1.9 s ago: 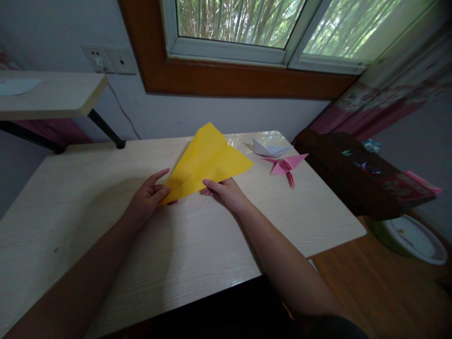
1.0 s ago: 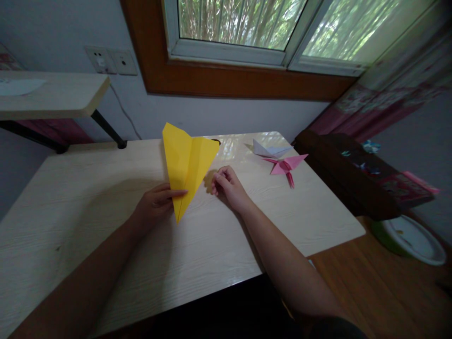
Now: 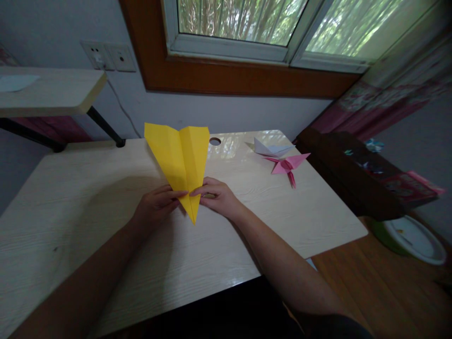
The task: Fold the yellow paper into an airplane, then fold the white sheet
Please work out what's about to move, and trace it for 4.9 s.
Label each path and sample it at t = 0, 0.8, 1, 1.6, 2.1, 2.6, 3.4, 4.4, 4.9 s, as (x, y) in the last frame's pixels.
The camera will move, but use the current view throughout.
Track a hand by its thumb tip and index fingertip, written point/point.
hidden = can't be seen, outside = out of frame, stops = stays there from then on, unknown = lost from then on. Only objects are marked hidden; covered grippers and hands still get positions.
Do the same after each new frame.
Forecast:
yellow paper airplane: (182, 161) (180, 151) (188, 155) (182, 153) (176, 161) (173, 157) (173, 158) (193, 164) (200, 166)
left hand: (180, 201)/(186, 193) (187, 201)/(178, 201) (188, 201)/(177, 201) (187, 201)/(180, 195) (184, 196)/(166, 174) (180, 191)/(164, 168) (181, 191)/(166, 167) (180, 192)/(178, 184) (185, 198)/(184, 193)
right hand: (196, 200)/(192, 197) (193, 197)/(198, 195) (192, 197)/(198, 195) (191, 197)/(198, 195) (190, 200)/(199, 187) (189, 198)/(196, 189) (188, 200)/(190, 197) (193, 199)/(187, 195) (193, 196)/(188, 193)

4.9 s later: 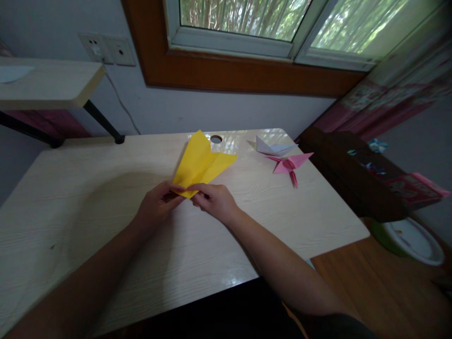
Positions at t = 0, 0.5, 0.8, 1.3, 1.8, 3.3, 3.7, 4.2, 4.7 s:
yellow paper airplane: (201, 164) (199, 166) (195, 164) (197, 165) (187, 169) stops
left hand: (185, 197)/(184, 191) (183, 201)/(189, 199) (184, 205)/(193, 202) (184, 202)/(191, 191) (186, 208)/(194, 202) (187, 208)/(195, 196) (188, 209)/(194, 196) (189, 203)/(194, 190) (188, 197)/(192, 184)
right hand: (193, 195)/(188, 191) (203, 196)/(192, 192) (203, 194)/(191, 190) (200, 193)/(194, 187) (204, 188)/(200, 180) (200, 191)/(202, 192) stops

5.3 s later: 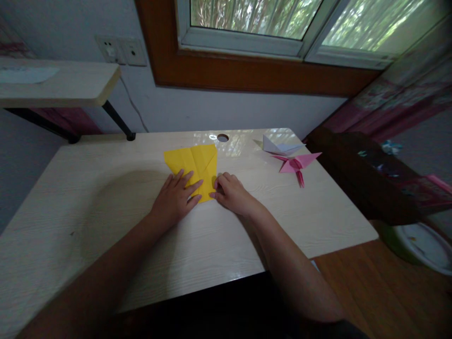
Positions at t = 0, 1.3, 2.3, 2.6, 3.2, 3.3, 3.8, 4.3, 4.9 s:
yellow paper airplane: (196, 167) (197, 167) (199, 168) (199, 168) (212, 162) (215, 162) (218, 161) stops
left hand: (198, 197)/(202, 183) (190, 190)/(191, 178) (176, 171)/(175, 160) (171, 164)/(167, 154) (176, 172)/(176, 166) (183, 175)/(183, 171) (196, 184)/(189, 178) stops
right hand: (212, 194)/(215, 189) (210, 197)/(206, 192) (210, 197)/(205, 192) (210, 197)/(205, 192) (205, 194)/(202, 183) (203, 194)/(201, 182) (206, 190)/(201, 180) (205, 188)/(201, 180) (202, 186)/(202, 183)

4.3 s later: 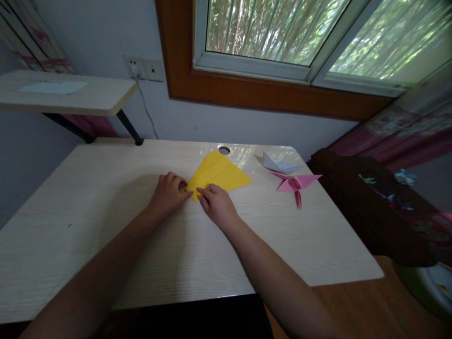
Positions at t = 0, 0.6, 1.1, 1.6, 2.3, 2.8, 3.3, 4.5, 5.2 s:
left hand: (190, 191)/(186, 185) (190, 191)/(185, 184) (186, 184)/(183, 180) (190, 192)/(188, 187) (191, 190)/(187, 184) (192, 192)/(185, 185) (189, 190)/(186, 182) (188, 188)/(187, 186) (191, 189)/(193, 191)

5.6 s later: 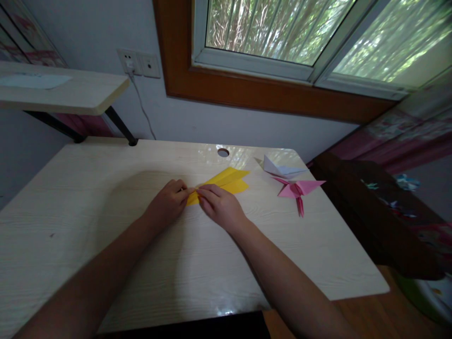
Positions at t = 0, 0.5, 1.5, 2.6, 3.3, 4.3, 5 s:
yellow paper airplane: (222, 183) (220, 180) (217, 180) (228, 162) (230, 168) (229, 169) (233, 168)
left hand: (189, 195)/(197, 193) (194, 206)/(193, 202) (195, 207)/(189, 200) (194, 191)/(187, 189) (200, 205)/(197, 179) (195, 200)/(197, 190) (196, 194)/(189, 192)
right hand: (203, 200)/(195, 191) (206, 198)/(199, 195) (210, 198)/(207, 200) (210, 186)/(209, 186) (215, 182)/(211, 185) (211, 187)/(206, 189) (208, 189)/(206, 191)

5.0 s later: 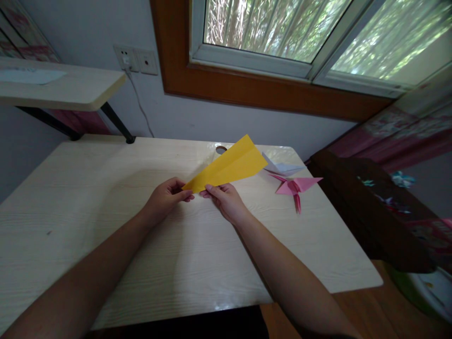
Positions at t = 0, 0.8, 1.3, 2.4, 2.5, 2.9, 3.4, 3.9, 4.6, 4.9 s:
yellow paper airplane: (231, 165) (232, 167) (233, 167) (228, 166) (224, 166) (215, 168) (193, 186) (168, 230) (167, 244) (166, 242)
left hand: (193, 191)/(187, 190) (189, 184)/(186, 175) (189, 184)/(187, 187) (179, 178)/(177, 170) (178, 177)/(176, 170) (179, 180)/(177, 169) (152, 166)/(145, 161) (174, 174)/(171, 174) (192, 190)/(191, 188) (192, 192)/(194, 189)
right hand: (206, 186)/(204, 189) (206, 185)/(202, 188) (208, 184)/(204, 188) (204, 185)/(199, 185) (204, 186)/(199, 188) (197, 200)/(190, 196) (211, 186)/(209, 170) (199, 198)/(197, 198) (197, 196)/(198, 189) (199, 195)/(201, 188)

